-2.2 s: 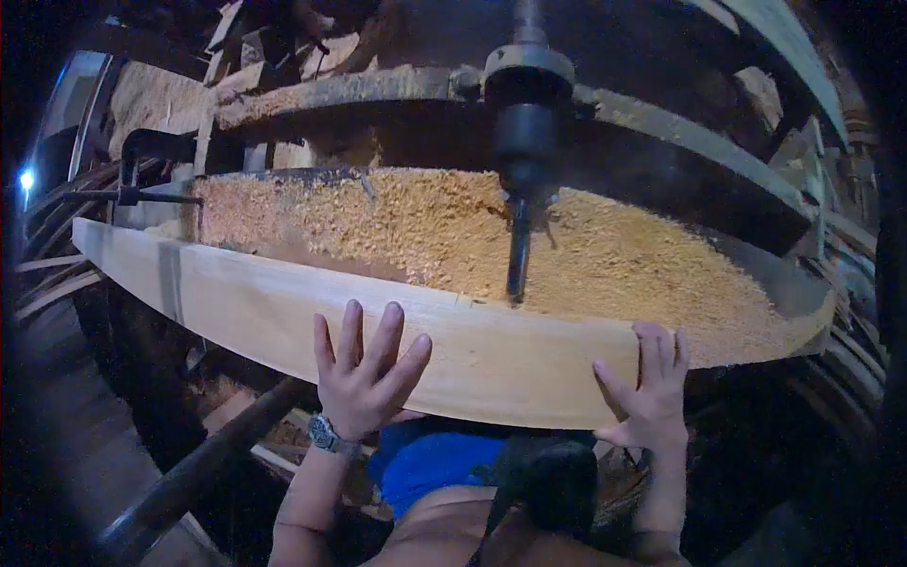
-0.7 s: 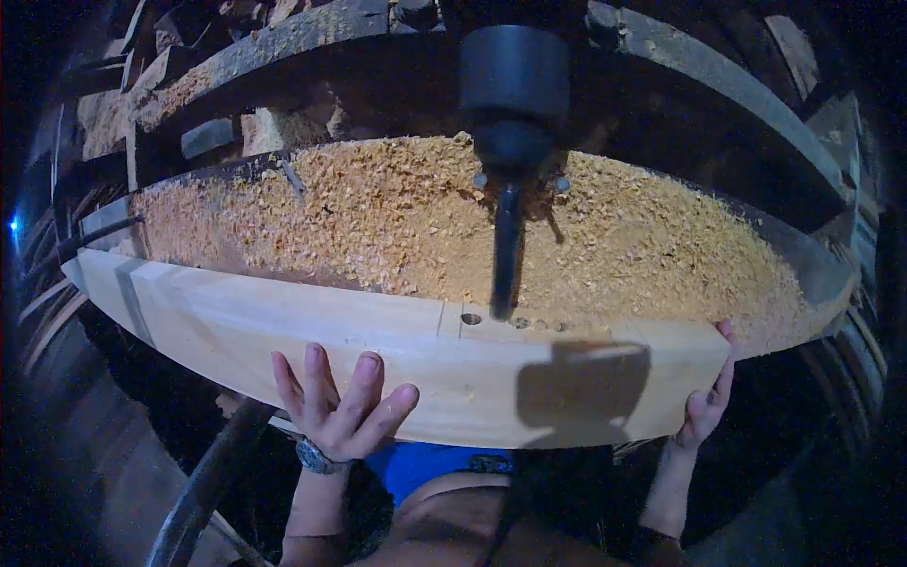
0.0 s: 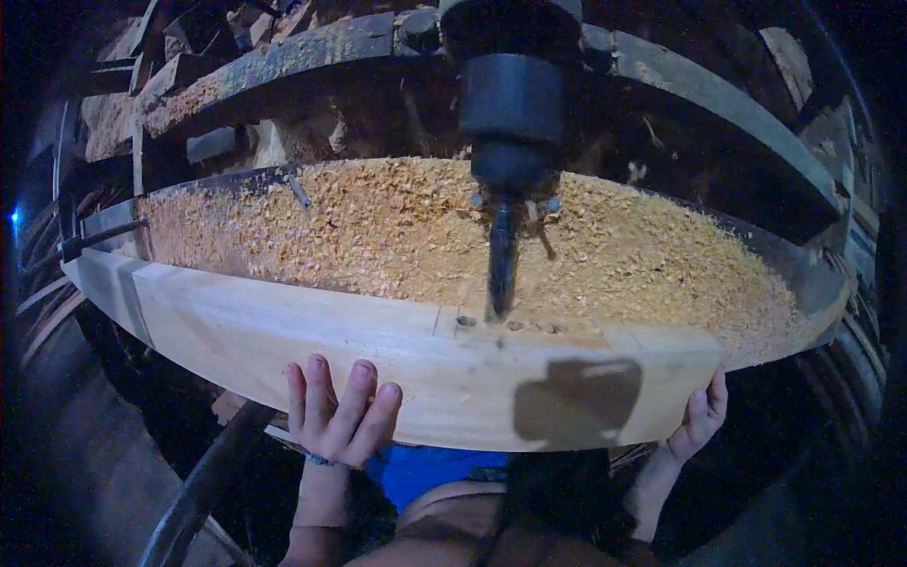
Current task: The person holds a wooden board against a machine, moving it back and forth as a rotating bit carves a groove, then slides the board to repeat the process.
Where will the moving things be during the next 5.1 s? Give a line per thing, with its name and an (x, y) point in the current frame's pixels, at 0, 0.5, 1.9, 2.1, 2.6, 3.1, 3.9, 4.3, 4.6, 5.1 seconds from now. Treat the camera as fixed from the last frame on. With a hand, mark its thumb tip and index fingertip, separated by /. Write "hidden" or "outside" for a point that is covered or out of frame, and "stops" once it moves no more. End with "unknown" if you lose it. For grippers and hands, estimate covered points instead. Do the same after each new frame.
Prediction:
long pale wooden board: (390, 366) (389, 358) (391, 315) (387, 301) (355, 294) (359, 334) (381, 363) (385, 376) (389, 373) (393, 368)
left hand: (380, 395)/(392, 378) (371, 383)/(387, 369) (377, 352)/(382, 320) (374, 339)/(380, 309) (403, 330)/(378, 277) (401, 362)/(397, 327) (410, 395)/(431, 377) (407, 411)/(438, 400) (405, 405)/(442, 400) (409, 401)/(451, 397)
right hand: (695, 397)/(711, 360) (700, 387)/(714, 352) (728, 337)/(740, 305) (732, 321)/(742, 288) (741, 299)/(748, 261) (708, 360)/(725, 312) (692, 395)/(679, 380) (676, 414)/(671, 398) (680, 403)/(674, 394) (689, 412)/(681, 382)

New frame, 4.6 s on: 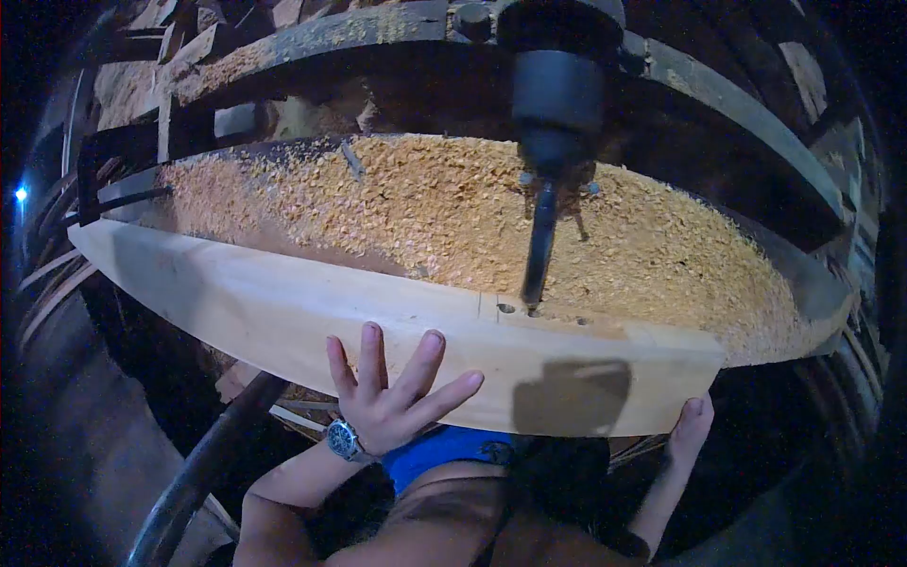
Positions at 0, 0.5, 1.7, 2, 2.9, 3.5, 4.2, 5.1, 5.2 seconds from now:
long pale wooden board: (418, 347) (422, 342) (432, 338) (431, 336) (434, 325) (435, 317) (432, 308) (432, 302) (432, 300)
left hand: (436, 378)/(477, 372) (440, 374)/(486, 368) (454, 375)/(474, 358) (447, 369)/(473, 356) (461, 366)/(479, 338) (458, 359)/(479, 329) (461, 357)/(479, 323) stops
right hand: (690, 392)/(683, 384) (699, 399)/(690, 373) (706, 383)/(719, 358) (707, 380)/(720, 356) (719, 369)/(729, 344) (724, 364)/(734, 336) (691, 355)/(747, 310) (609, 358)/(599, 316) (609, 354)/(601, 315)

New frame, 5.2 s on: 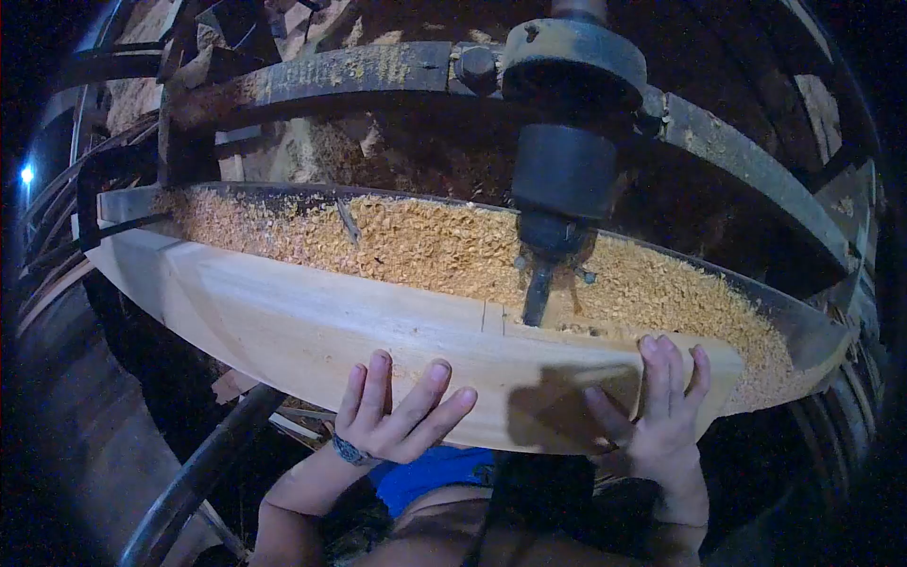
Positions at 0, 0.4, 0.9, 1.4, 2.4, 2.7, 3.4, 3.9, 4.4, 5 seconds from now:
long pale wooden board: (422, 360) (425, 353) (423, 335) (414, 345) (416, 403) (424, 395) (427, 375) (431, 356) (369, 349) (357, 347)
left hand: (447, 412)/(468, 384) (446, 399)/(469, 370) (447, 381)/(471, 349) (469, 379)/(474, 341) (446, 437)/(463, 426) (467, 470)/(470, 414) (446, 405)/(469, 398) (449, 391)/(469, 379) (378, 385)/(352, 274) (376, 423)/(375, 332)
right hand: (591, 417)/(585, 384) (595, 432)/(595, 378) (612, 397)/(599, 350) (608, 427)/(612, 359) (568, 474)/(583, 422) (572, 468)/(576, 425) (588, 452)/(637, 371) (596, 410)/(608, 364) (714, 420)/(768, 331) (721, 395)/(731, 359)

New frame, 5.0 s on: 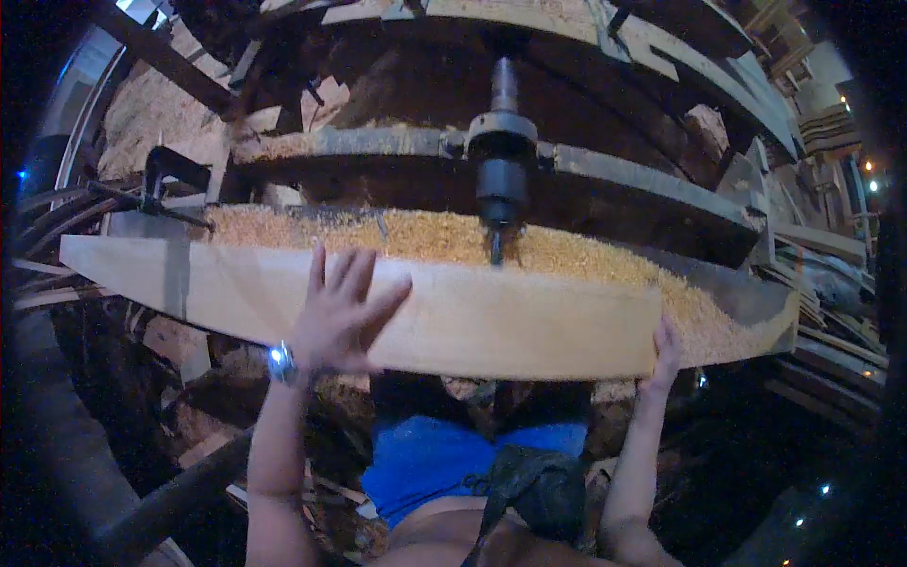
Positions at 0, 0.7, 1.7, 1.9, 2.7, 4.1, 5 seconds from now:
long pale wooden board: (380, 312) (369, 284) (369, 279) (358, 320) (365, 309) (356, 301) (354, 363)
left hand: (395, 365)/(405, 274) (388, 338)/(412, 254) (378, 346)/(408, 269) (370, 377)/(399, 311) (367, 375)/(390, 291) (358, 362)/(397, 297) (347, 419)/(374, 343)
right hand: (659, 328)/(658, 306) (655, 294)/(658, 270) (654, 288)/(652, 271) (647, 342)/(651, 325) (643, 322)/(641, 310) (642, 319)/(643, 312) (622, 378)/(625, 373)

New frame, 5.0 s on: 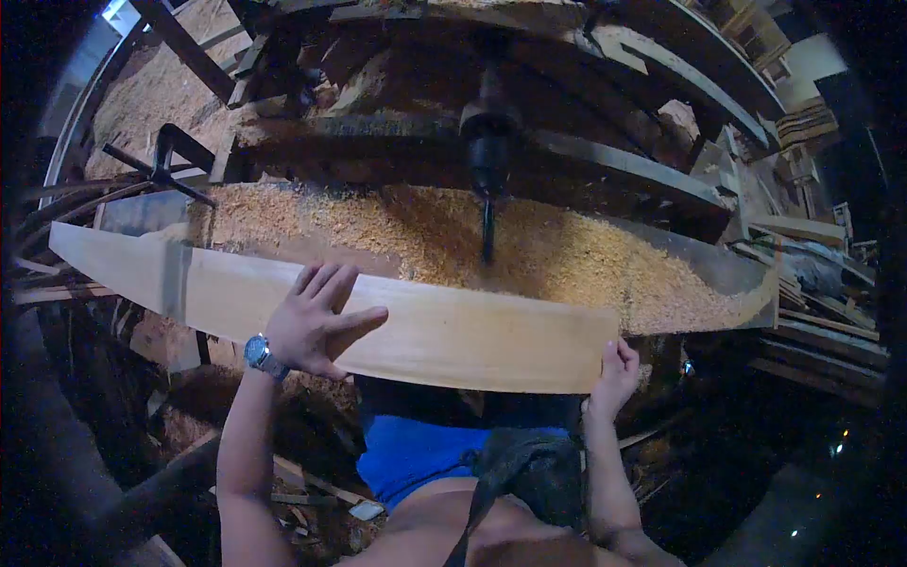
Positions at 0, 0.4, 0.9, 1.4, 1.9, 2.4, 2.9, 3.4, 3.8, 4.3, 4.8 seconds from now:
long pale wooden board: (357, 325) (349, 304) (349, 302) (349, 295) (343, 285) (342, 277) (345, 278) (351, 273) (354, 247) (357, 258) (346, 245)
left hand: (350, 381)/(378, 303) (357, 368)/(382, 290) (354, 363)/(381, 283) (342, 351)/(369, 277) (347, 346)/(366, 267) (341, 334)/(371, 258) (336, 339)/(366, 259) (340, 339)/(361, 251) (339, 317)/(361, 232) (362, 313)/(357, 230) (361, 302)/(362, 219)
right hand: (611, 335)/(613, 332) (614, 325)/(617, 321) (614, 313)/(617, 313) (611, 312)/(610, 309) (609, 301)/(611, 300) (610, 289)/(614, 288) (608, 293)/(610, 293) (606, 288)/(609, 283) (597, 254)/(605, 220) (591, 278)/(604, 244) (590, 251)/(596, 223)

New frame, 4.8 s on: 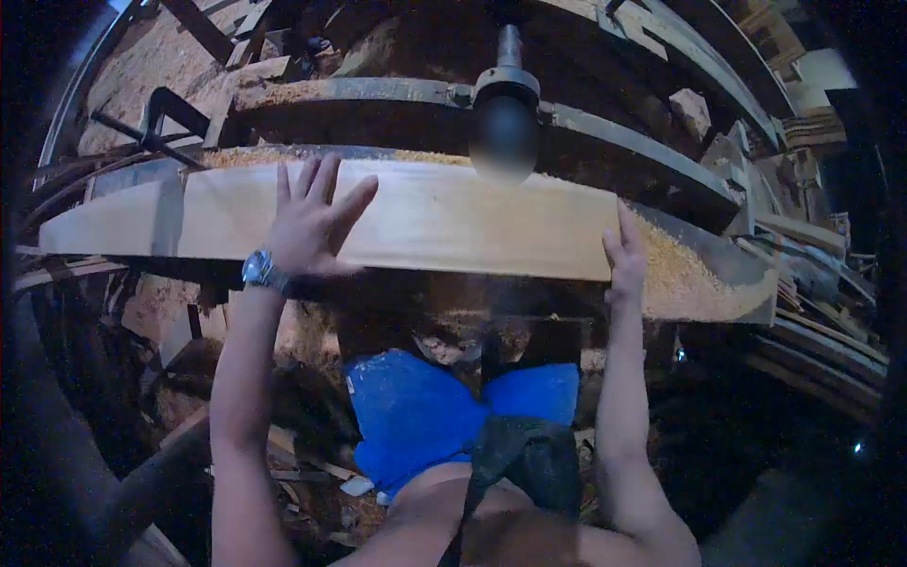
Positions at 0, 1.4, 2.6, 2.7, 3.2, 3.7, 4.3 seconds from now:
long pale wooden board: (350, 214) (342, 292) (360, 226) (352, 256) (397, 206) (416, 185) (395, 235)
left hand: (365, 275)/(368, 186) (343, 346)/(349, 261) (357, 284)/(362, 195) (354, 312)/(356, 229) (367, 255)/(359, 192) (384, 239)/(375, 202) (376, 279)/(373, 237)
right hand: (607, 232)/(612, 204) (596, 325)/(600, 304) (607, 249)/(610, 236) (599, 289)/(610, 274) (604, 248)/(617, 234) (601, 215)/(615, 208) (596, 270)/(615, 259)

